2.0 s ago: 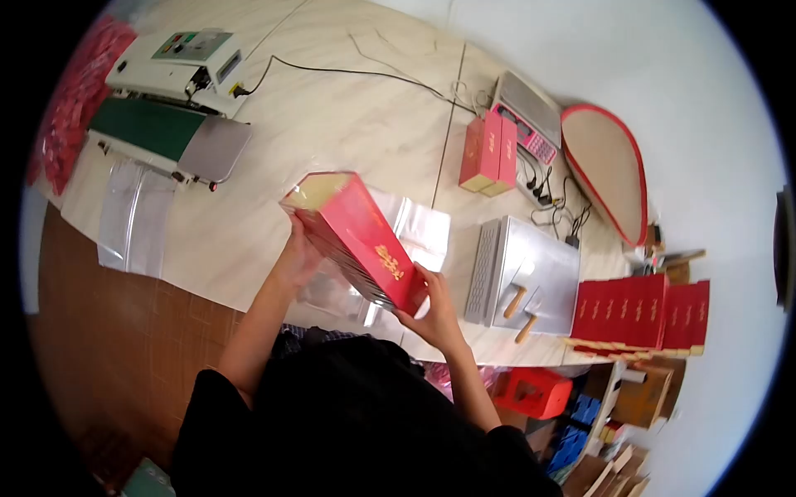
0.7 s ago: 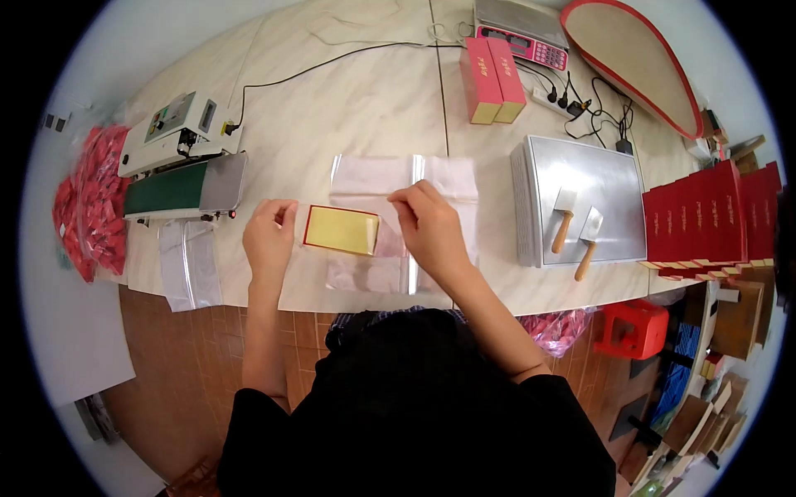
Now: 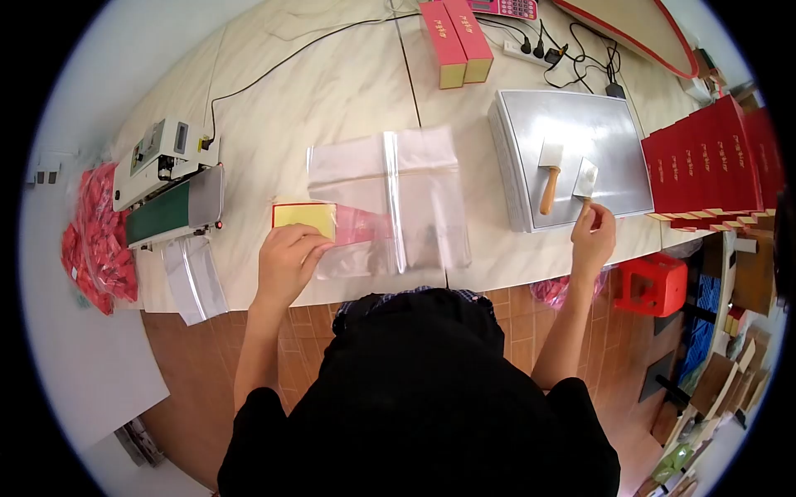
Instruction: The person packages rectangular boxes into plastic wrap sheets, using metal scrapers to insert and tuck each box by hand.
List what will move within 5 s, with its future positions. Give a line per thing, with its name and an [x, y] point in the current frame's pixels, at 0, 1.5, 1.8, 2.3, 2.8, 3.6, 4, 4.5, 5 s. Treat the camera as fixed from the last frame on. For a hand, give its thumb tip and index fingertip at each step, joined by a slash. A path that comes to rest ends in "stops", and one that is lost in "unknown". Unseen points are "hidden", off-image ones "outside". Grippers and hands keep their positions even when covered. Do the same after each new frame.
metal scraper with wooden handle: [585, 190] [401, 228] [380, 230] [376, 231] [360, 230] [336, 233] [330, 234] [321, 236] [328, 238]
left hand: [326, 250]/[322, 247] [309, 220]/[303, 227] [309, 222]/[304, 227] [316, 258]/[309, 254] [298, 255]/[285, 249] [309, 265]/[309, 242] [298, 250]/[291, 242] [299, 230]/[287, 224] [296, 229]/[285, 228]
right hand: [591, 209]/[593, 206] [432, 247]/[435, 231] [413, 244]/[414, 230] [407, 243]/[409, 230] [389, 244]/[392, 233] [364, 246]/[370, 239] [359, 244]/[364, 237] [356, 246]/[360, 238] [369, 249]/[373, 241]

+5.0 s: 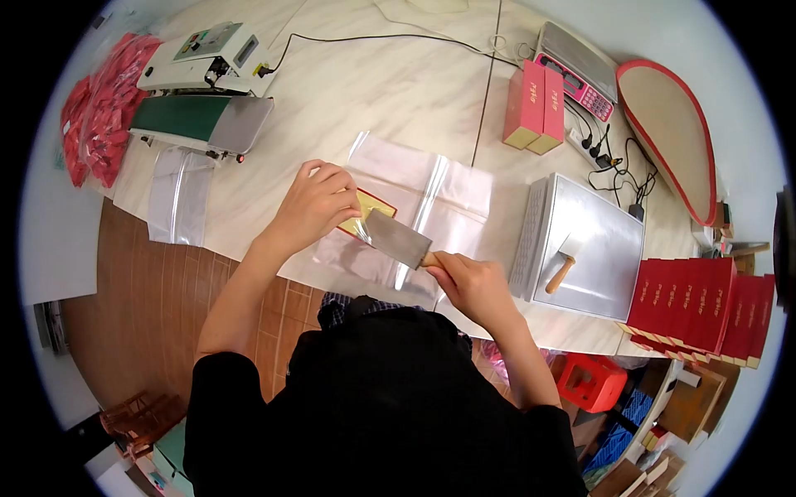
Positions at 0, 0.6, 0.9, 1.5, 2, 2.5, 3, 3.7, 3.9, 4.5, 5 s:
red gift box with gold ends, in clear film: [362, 215] [363, 214] [361, 211] [357, 217] [361, 218] [354, 212] [356, 203] [429, 219] [427, 214] [356, 227] [358, 222]
metal scraper with wooden handle: [410, 246] [394, 261] [400, 244] [397, 228] [402, 229] [451, 253] [586, 282] stops
left hand: [356, 213]/[347, 207] [358, 211]/[351, 204] [352, 202]/[347, 199] [370, 200]/[377, 180] [362, 209]/[360, 210] [313, 208]/[295, 150] [344, 226]/[340, 179] [420, 246]/[402, 208] [412, 270]/[408, 227] [321, 192]/[339, 181] [331, 196]/[338, 177]
right hand: [430, 269]/[434, 263] [424, 277]/[427, 270] [426, 261]/[431, 256] [419, 245]/[428, 241] [419, 243]/[432, 244] [483, 265]/[481, 260] [589, 289]/[583, 296] [402, 255]/[445, 223] [407, 241]/[452, 219] [365, 265]/[390, 222] [407, 256]/[432, 216]

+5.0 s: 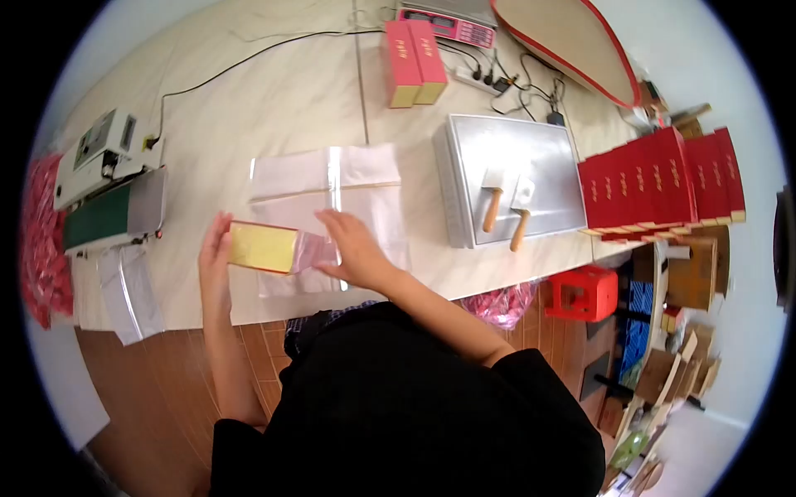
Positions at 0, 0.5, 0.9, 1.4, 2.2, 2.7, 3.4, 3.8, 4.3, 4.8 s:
wider metal scraper with wooden handle: [493, 195] [494, 189] [441, 178] [335, 265] [297, 248] [296, 244] [298, 221] [274, 245] [265, 253] [268, 264]
left hand: [232, 234]/[233, 214] [282, 259]/[276, 269] [280, 254]/[273, 253] [270, 254]/[262, 253] [251, 251]/[249, 248] [253, 251]/[250, 247] [244, 261]/[244, 253] [233, 277]/[227, 250] [258, 275]/[256, 263] [256, 261]/[250, 262]
right hand: [323, 258]/[328, 211] [495, 199]/[510, 201] [458, 200]/[463, 195] [370, 281]/[370, 266] [324, 260]/[329, 247] [325, 254]/[328, 246] [330, 239]/[330, 225] [308, 260]/[306, 246] [293, 262]/[293, 252] [294, 276]/[294, 267]

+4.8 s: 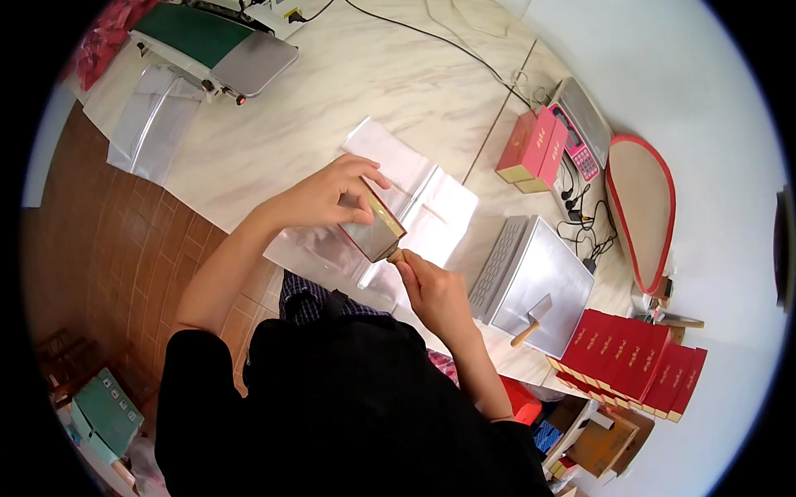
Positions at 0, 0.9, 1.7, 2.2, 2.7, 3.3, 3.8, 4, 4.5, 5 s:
wider metal scraper with wooden handle: [377, 236] [376, 237] [388, 273] [390, 245] [400, 263] [408, 267] [371, 225] [371, 224] [373, 226] [377, 230]
left hand: [369, 225]/[359, 221] [347, 228]/[344, 215] [358, 210]/[349, 204] [351, 170]/[356, 162] [320, 161]/[352, 161] [306, 158]/[351, 160] [304, 161]/[355, 163] [305, 159]/[349, 162] [304, 158]/[342, 170] [305, 154]/[337, 178]
right hand: [400, 266]/[400, 258] [401, 270]/[403, 259] [424, 299]/[424, 288] [419, 276]/[422, 266] [424, 295]/[429, 287] [431, 303]/[435, 294] [393, 256]/[402, 252] [389, 253]/[401, 252] [393, 258]/[403, 254] [397, 263]/[405, 261]

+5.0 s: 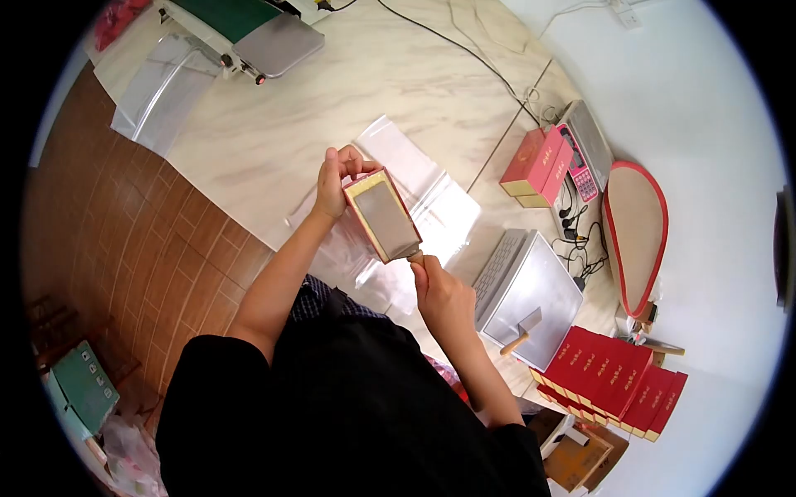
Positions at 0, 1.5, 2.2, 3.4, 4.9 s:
red gift box with gold ends, in clear film: [382, 215] [375, 219] [367, 194] [523, 145] [523, 145]
wider metal scraper with wooden handle: [393, 230] [525, 305] stops
left hand: [327, 144]/[355, 173] [393, 240]/[397, 173] [334, 151]/[347, 163] [351, 148]/[353, 153] [506, 203]/[529, 176]
right hand: [410, 264]/[418, 263] [525, 316]/[515, 320] [364, 240]/[399, 217] [489, 197]/[502, 185] [628, 391]/[633, 394]

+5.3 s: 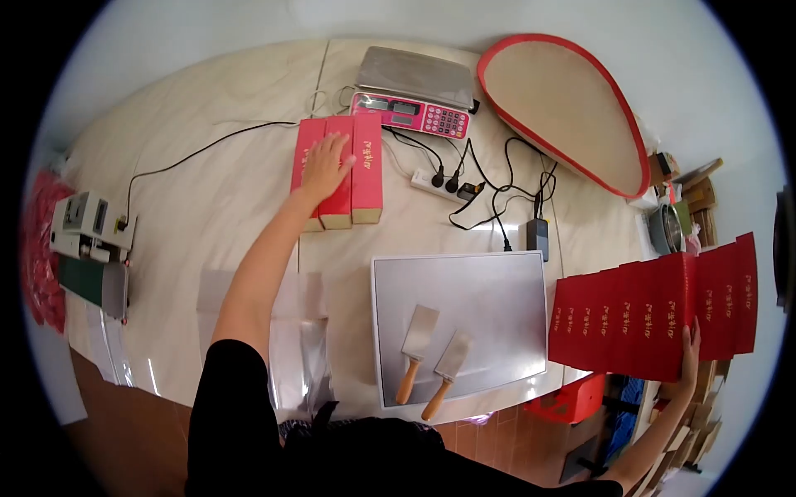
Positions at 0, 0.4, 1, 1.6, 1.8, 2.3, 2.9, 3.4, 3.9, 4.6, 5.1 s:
red gift box with gold ends: [678, 316] [676, 311] [676, 311] [689, 327] [574, 425] [320, 450] [234, 381] [224, 346] stops
left hand: [352, 163]/[343, 135] [374, 128]/[365, 110] [368, 130]/[357, 108] [269, 339]/[274, 326] [336, 406]/[362, 391] [290, 450]/[322, 441] [233, 384]/[227, 358] [221, 354]/[207, 324] [222, 355]/[204, 324] [202, 351]/[190, 330] [215, 384]/[220, 382]
right hand: [689, 326]/[695, 317] [692, 332]/[696, 322] [683, 333]/[697, 318] [656, 353]/[700, 321] [560, 435]/[625, 418] [348, 457]/[343, 456] [247, 397]/[258, 373] [228, 366]/[233, 339] stops

